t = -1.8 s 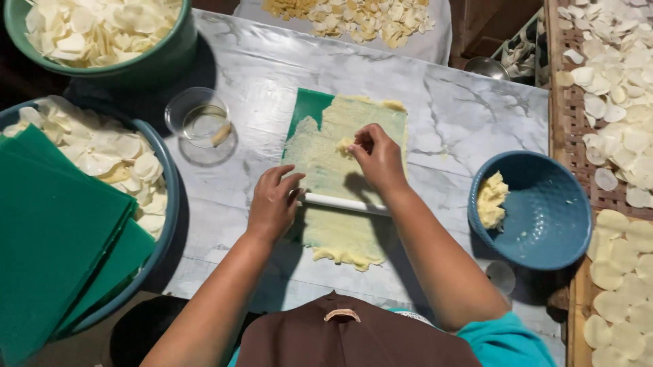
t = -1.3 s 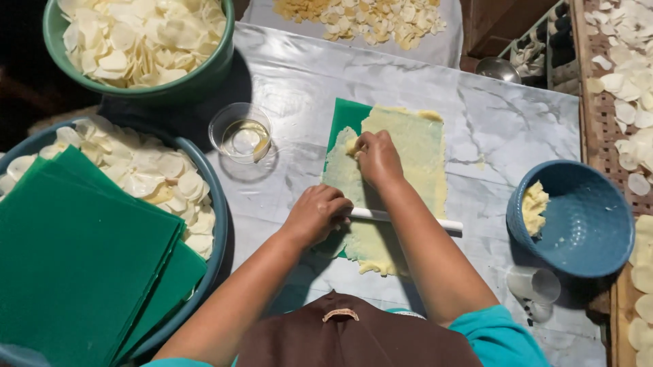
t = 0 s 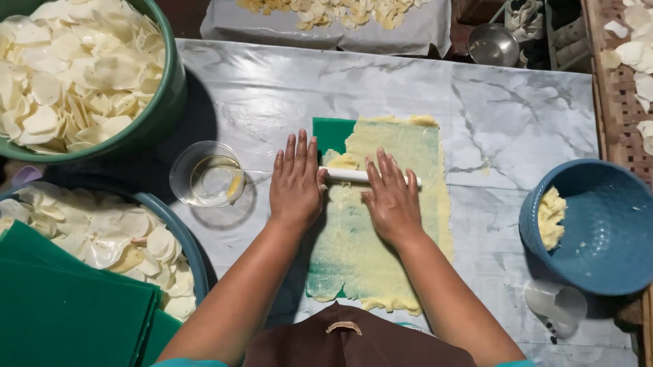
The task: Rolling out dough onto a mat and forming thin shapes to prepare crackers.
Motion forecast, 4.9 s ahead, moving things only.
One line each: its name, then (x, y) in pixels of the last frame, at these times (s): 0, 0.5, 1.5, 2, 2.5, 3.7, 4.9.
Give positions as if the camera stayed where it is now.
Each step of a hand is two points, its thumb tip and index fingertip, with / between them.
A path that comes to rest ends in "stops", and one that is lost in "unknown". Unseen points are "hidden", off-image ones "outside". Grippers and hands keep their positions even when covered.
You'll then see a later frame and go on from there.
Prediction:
white rolling pin: (353, 176) (352, 169) (350, 184) (352, 176) (348, 161) (345, 138) (349, 131)
left hand: (324, 170)/(312, 140) (324, 155)/(309, 124) (321, 193)/(308, 161) (322, 162)/(305, 137) (318, 139)/(301, 108) (317, 84)/(296, 63) (323, 92)/(304, 65)
right hand: (363, 191)/(368, 161) (361, 167)/(376, 141) (369, 205)/(379, 174) (371, 172)/(387, 147) (364, 146)/(377, 118) (359, 103)/(377, 78) (362, 117)/(380, 85)

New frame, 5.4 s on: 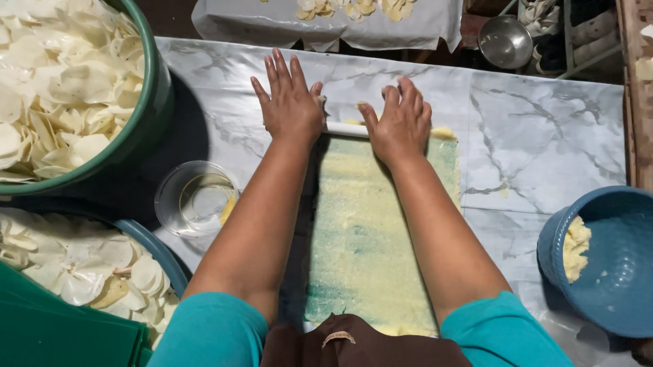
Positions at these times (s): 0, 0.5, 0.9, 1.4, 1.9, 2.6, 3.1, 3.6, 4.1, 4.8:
white rolling pin: (348, 129) (349, 121) (362, 235) (360, 233) (356, 252) (356, 269) (354, 289) (355, 337) (331, 251) (304, 215)
left hand: (316, 83)/(289, 59) (309, 130)/(313, 112) (328, 230)/(334, 218) (320, 204)/(317, 186) (316, 213)/(304, 182) (325, 242)/(301, 205) (320, 267)/(304, 233) (305, 340)/(317, 321) (289, 289)/(288, 275) (269, 261)/(262, 240)
right hand: (361, 105)/(385, 95) (377, 137)/(381, 119) (400, 247)/(392, 228) (401, 216)/(410, 198) (391, 218)/(405, 194) (380, 242)/(397, 214) (381, 263)/(387, 233) (388, 346)/(387, 315) (622, 333)/(616, 331) (542, 218)/(556, 205)

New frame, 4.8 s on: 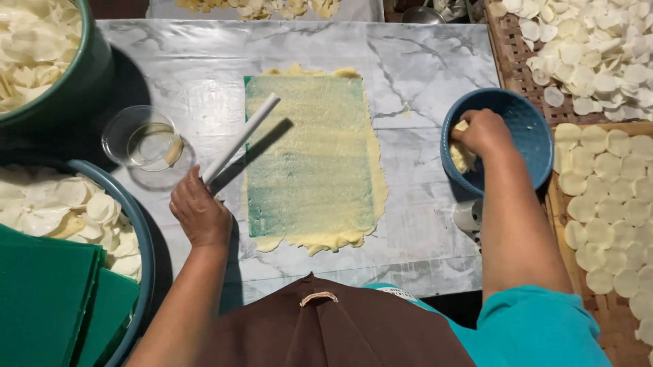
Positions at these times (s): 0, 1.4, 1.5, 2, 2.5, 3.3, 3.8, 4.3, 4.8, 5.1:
white rolling pin: (237, 144) (227, 163) (227, 163) (227, 163) (220, 159) (212, 144) (234, 134) (268, 105) (267, 99) (263, 90)
small piece of yellow dough: hidden (467, 135) (471, 133) (509, 100) (353, 98) (251, 109) stops
left hand: (211, 191)/(198, 166) (455, 153)/(451, 132) (454, 150)/(449, 135) (463, 181)/(464, 126) (236, 151)/(221, 136) (222, 156)/(209, 150) (235, 148)/(234, 132) (241, 102)/(230, 89) (240, 86)/(221, 72) (232, 72)/(214, 54)
right hand: (452, 136)/(463, 124) (459, 143)/(459, 132) (466, 139)/(465, 127) (520, 104)/(514, 98) (355, 107)/(355, 91) (256, 109)/(261, 106) (282, 88)/(269, 60) (298, 117)/(288, 98) (284, 102)/(288, 75) (277, 83)/(290, 58)

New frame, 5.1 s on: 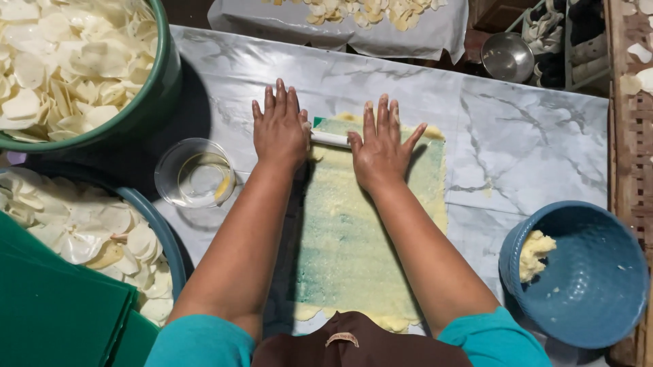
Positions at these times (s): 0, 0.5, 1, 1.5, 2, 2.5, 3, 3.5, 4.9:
white rolling pin: (335, 140) (337, 135) (332, 156) (330, 160) (329, 173) (330, 187) (328, 221) (335, 202) (340, 208)
left hand: (306, 113)/(290, 90) (310, 100)/(293, 72) (298, 121)/(284, 99) (301, 123)/(284, 92) (297, 155)/(283, 127) (300, 157)/(286, 128) (294, 225)/(284, 193) (309, 189)/(296, 157) (302, 182)/(289, 156)
right hand: (351, 132)/(369, 106) (355, 121)/(373, 92) (368, 170)/(355, 149) (353, 151)/(370, 131) (352, 177)/(369, 151) (358, 168)/(372, 144) (357, 237)/(364, 207) (354, 205)/(372, 174) (382, 187)/(391, 167)

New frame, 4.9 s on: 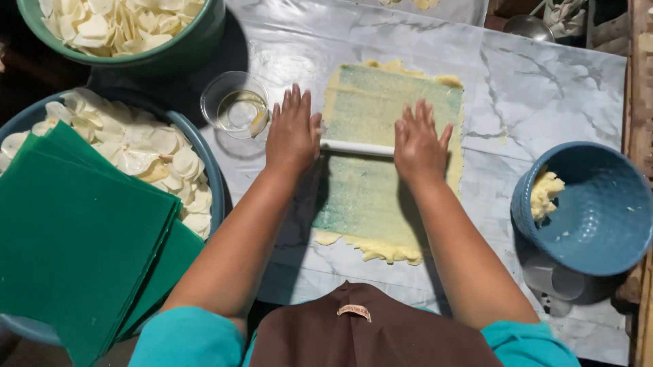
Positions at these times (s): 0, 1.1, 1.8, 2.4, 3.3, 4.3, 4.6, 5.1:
white rolling pin: (355, 149) (343, 207) (329, 207) (329, 207) (329, 207) (342, 218) (333, 224) (334, 216)
small piece of yellow dough: hidden hidden hidden (540, 186) (625, 201) (333, 178) (324, 185) (330, 183)
left hand: (319, 116)/(306, 93) (309, 200)/(315, 182) (534, 208)/(563, 158) (535, 188)/(528, 186) (538, 198)/(550, 163) (295, 220)/(303, 198) (280, 229)/(290, 210) (276, 222)/(287, 204)
right hand: (397, 124)/(407, 108) (529, 177)/(556, 192) (529, 183)/(529, 181) (528, 195)/(532, 186) (626, 212)/(634, 197) (335, 187)/(340, 170) (330, 196)/(335, 186) (358, 181)/(352, 173)

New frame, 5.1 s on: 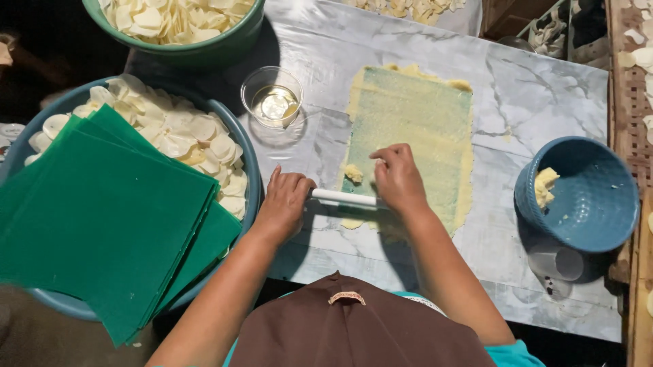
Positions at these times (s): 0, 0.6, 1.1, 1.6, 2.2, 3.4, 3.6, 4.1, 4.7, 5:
white rolling pin: (354, 199) (363, 178) (363, 173) (355, 192) (355, 186) (360, 168) (359, 174) (358, 188) (356, 186) (355, 192)
left hand: (299, 204)/(312, 186) (337, 172)/(337, 144) (340, 148)/(333, 126) (332, 174)/(327, 147) (314, 175)/(324, 165) (334, 143)/(325, 118) (332, 154)/(320, 127) (334, 165)/(327, 138) (330, 162)/(322, 139) (328, 173)/(322, 148)
right hand: (378, 167)/(372, 160) (379, 193)/(392, 168) (388, 162)/(403, 145) (379, 187)/(389, 166) (393, 208)/(387, 187) (388, 148)/(399, 129) (384, 165)/(396, 143) (383, 178)/(394, 156) (380, 171)/(391, 150) (380, 180)/(389, 161)

